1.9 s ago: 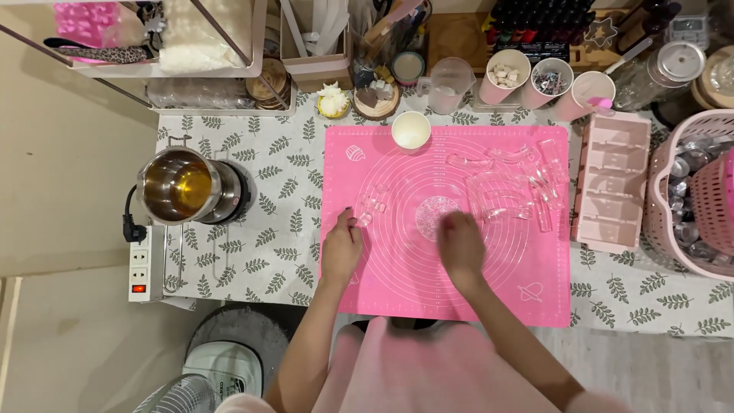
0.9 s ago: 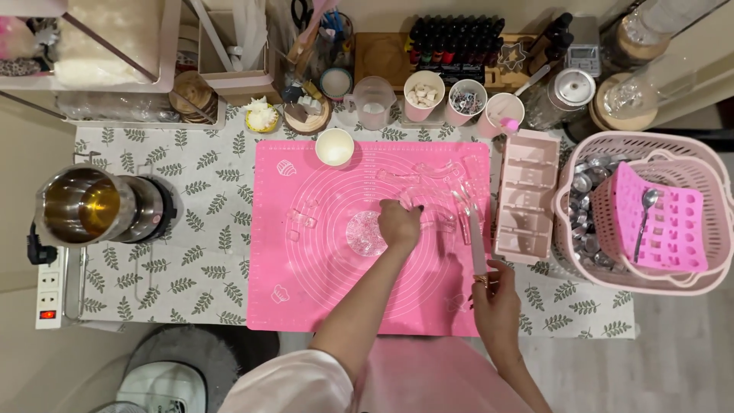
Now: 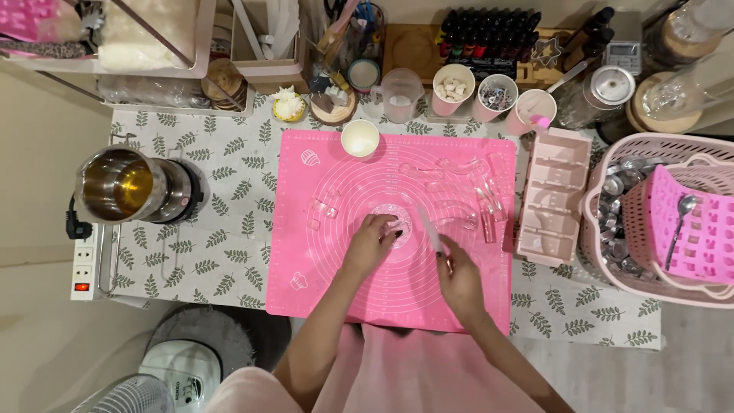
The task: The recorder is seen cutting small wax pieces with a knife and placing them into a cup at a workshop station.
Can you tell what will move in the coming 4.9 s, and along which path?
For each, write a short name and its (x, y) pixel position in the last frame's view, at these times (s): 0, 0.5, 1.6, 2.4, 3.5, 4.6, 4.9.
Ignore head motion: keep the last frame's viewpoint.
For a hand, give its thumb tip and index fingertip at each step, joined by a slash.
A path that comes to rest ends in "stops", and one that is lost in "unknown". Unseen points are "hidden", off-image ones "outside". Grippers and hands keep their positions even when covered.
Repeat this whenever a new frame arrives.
small kitchen knife: (436, 241) (411, 249) (396, 259) (395, 260) (390, 266) (385, 268) (411, 268)
clear gel wax strip: (397, 226) (386, 237) (379, 242) (375, 239) (371, 241) (367, 236) (378, 233)
left hand: (392, 235)/(394, 219) (374, 247)/(370, 229) (368, 249)/(361, 244) (367, 248)/(361, 244) (362, 251)/(358, 243) (358, 242)/(355, 237) (373, 242)/(370, 226)
right hand: (441, 256)/(444, 234) (418, 274)/(415, 247) (401, 283)/(402, 257) (400, 287)/(402, 261) (395, 293)/(395, 267) (393, 300)/(394, 273) (414, 298)/(416, 270)

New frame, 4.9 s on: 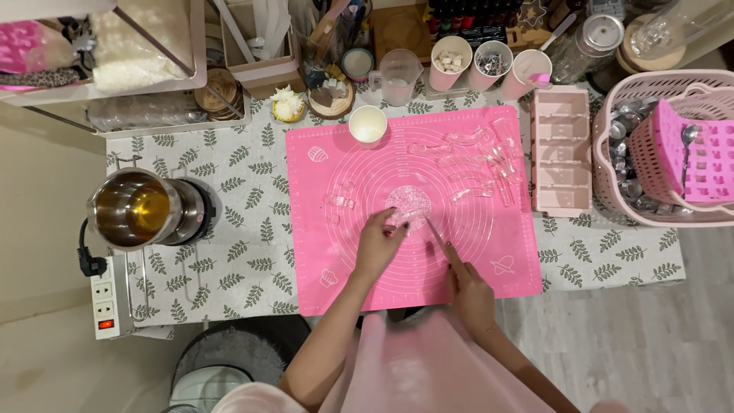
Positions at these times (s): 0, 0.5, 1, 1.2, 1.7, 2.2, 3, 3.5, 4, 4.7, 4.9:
small kitchen knife: (442, 243) (453, 239) (457, 237) (455, 234) (475, 217) (464, 223) (499, 225) (501, 222) (451, 218) (441, 224) (436, 218)
clear gel wax strip: (401, 216) (415, 211) (347, 186) (345, 180) (337, 184) hidden hidden hidden hidden hidden hidden
clear gel wax strip: (429, 148) (429, 148) (429, 148) (429, 148) (429, 148) (429, 148) (438, 154) (440, 164) (417, 206) (412, 210) (412, 209)
left hand: (400, 224)/(392, 211) (414, 220)/(423, 206) (352, 193)/(342, 180) (351, 187)/(338, 172) (415, 219)/(415, 212) (371, 180)/(367, 166) (427, 169)/(422, 155) (438, 183)/(435, 181) (409, 227)/(397, 207) (403, 222)/(395, 215) (403, 222)/(396, 216)
right hand: (450, 272)/(448, 244) (466, 266)/(465, 241) (469, 257)/(467, 238) (467, 255)/(466, 236) (481, 233)/(482, 222) (472, 243)/(471, 231) (506, 245)/(504, 236) (505, 241)/(500, 235) (463, 242)/(458, 215) (450, 245)/(446, 215) (443, 244)/(441, 216)

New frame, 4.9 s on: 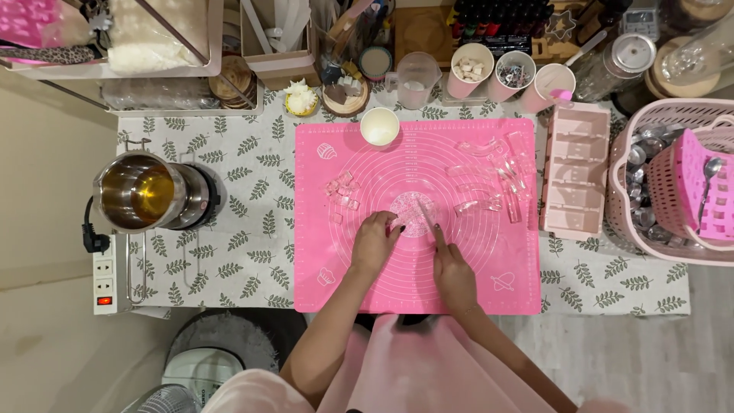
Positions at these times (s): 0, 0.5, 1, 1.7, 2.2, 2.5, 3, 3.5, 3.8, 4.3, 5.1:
small kitchen knife: (434, 228) (427, 231) (420, 233) (420, 234) (412, 231) (412, 231) (410, 230) (420, 239) (429, 230) (467, 234) (466, 229)
left hand: (400, 229)/(393, 221) (398, 228)/(393, 221) (399, 228)/(392, 220) (397, 227)/(390, 216) (394, 228)/(388, 219) (393, 228)/(388, 220) (393, 227)/(388, 219) (390, 226)/(389, 220) (409, 233)/(396, 208) (433, 229)/(429, 206) (363, 202)/(348, 170)
right hand: (437, 255)/(438, 227) (430, 255)/(428, 229) (428, 259)/(425, 234) (429, 262)/(427, 237) (419, 258)/(416, 232) (421, 257)/(418, 232) (417, 256)/(413, 230) (433, 270)/(426, 241) (440, 258)/(438, 231) (476, 267)/(480, 240) (473, 256)/(476, 231)

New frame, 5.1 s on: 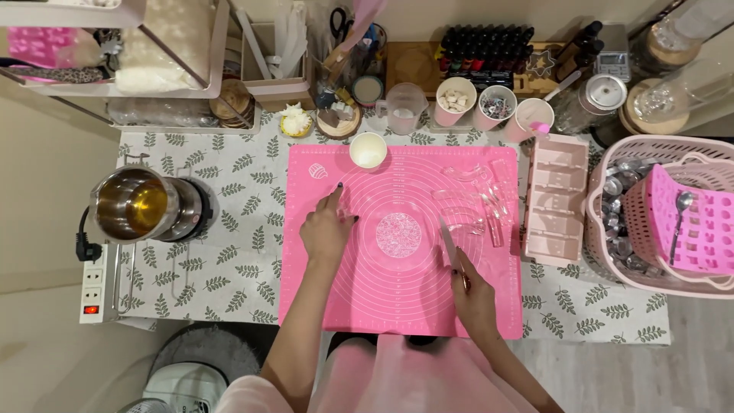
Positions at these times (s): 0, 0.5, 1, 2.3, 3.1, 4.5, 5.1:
small kitchen knife: (451, 249) (500, 253) (506, 248) (426, 249) (421, 248) (404, 241) (412, 253)
clear gel wax strip: (452, 194) (463, 196) (481, 201) (401, 234) (398, 231) (397, 232) (395, 237)
left hand: (351, 219)/(337, 188) (450, 203)/(448, 182) (464, 202)/(456, 197) (395, 254)/(386, 234) (391, 247)/(385, 238) stops
right hand: (457, 275)/(461, 251) (499, 284)/(510, 260) (507, 279)/(517, 253) (429, 274)/(427, 248) (427, 274)/(426, 247) (413, 268)/(408, 241) (421, 282)/(417, 256)

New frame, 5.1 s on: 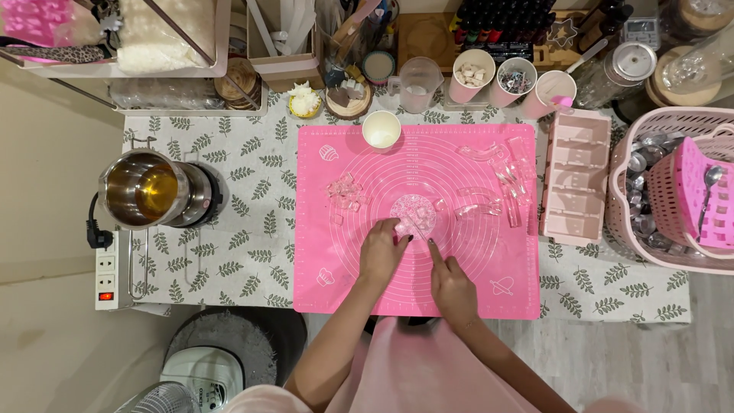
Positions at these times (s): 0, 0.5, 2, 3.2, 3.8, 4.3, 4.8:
small kitchen knife: (428, 239) (421, 237) (465, 239) (486, 227) (520, 228) (531, 227) (528, 227)
clear gel wax strip: (413, 223) (410, 222) (423, 218) (345, 181) (336, 161) (330, 170) (330, 170)
left hand: (405, 236)/(396, 223) (400, 234)/(395, 227) (431, 230)/(420, 209) (375, 195)/(367, 173) (357, 170)/(340, 154) (478, 202)/(472, 178) (483, 198)/(473, 197)
right hand: (437, 267)/(433, 241) (432, 267)/(427, 240) (474, 270)/(476, 242) (494, 259)/(496, 234) (523, 261)/(531, 235) (532, 256)/(541, 231) (530, 258)/(539, 232)

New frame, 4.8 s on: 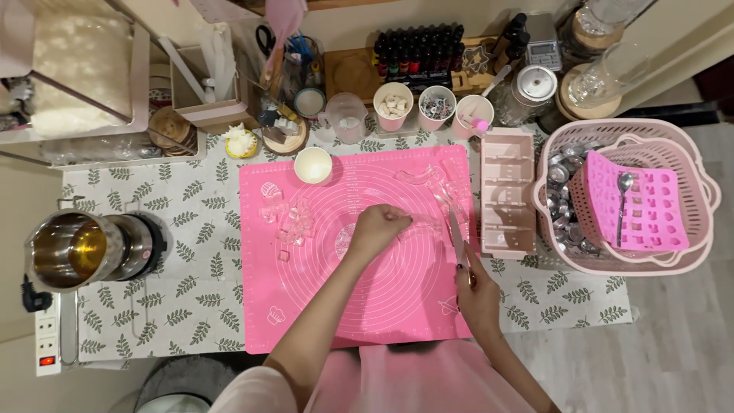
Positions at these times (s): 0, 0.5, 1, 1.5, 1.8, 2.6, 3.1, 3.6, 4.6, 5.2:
small kitchen knife: (458, 242) (428, 247) (391, 258) (387, 256) (389, 258) (371, 252) (385, 253) (364, 257) (362, 266) (367, 273)
clear gel wax strip: (422, 219) (391, 236) (363, 247) (363, 253) (363, 253) (360, 252) (361, 250) (356, 251) (353, 257) (353, 259)
left hand: (409, 221)/(402, 220) (371, 241)/(372, 238) (346, 268)/(343, 259) (352, 274)/(343, 258) (347, 264)/(342, 258) (348, 265)/(342, 259) (345, 264)/(341, 259) (345, 263)/(339, 259) (344, 267)/(339, 261) (337, 267)/(337, 262)
right hand: (462, 273)/(469, 246) (433, 274)/(437, 246) (400, 283)/(394, 256) (396, 280)/(388, 253) (399, 284)/(390, 256) (382, 278)/(374, 250) (397, 283)/(388, 255) (379, 285)/(368, 257) (376, 294)/(368, 267) (386, 305)/(374, 274)

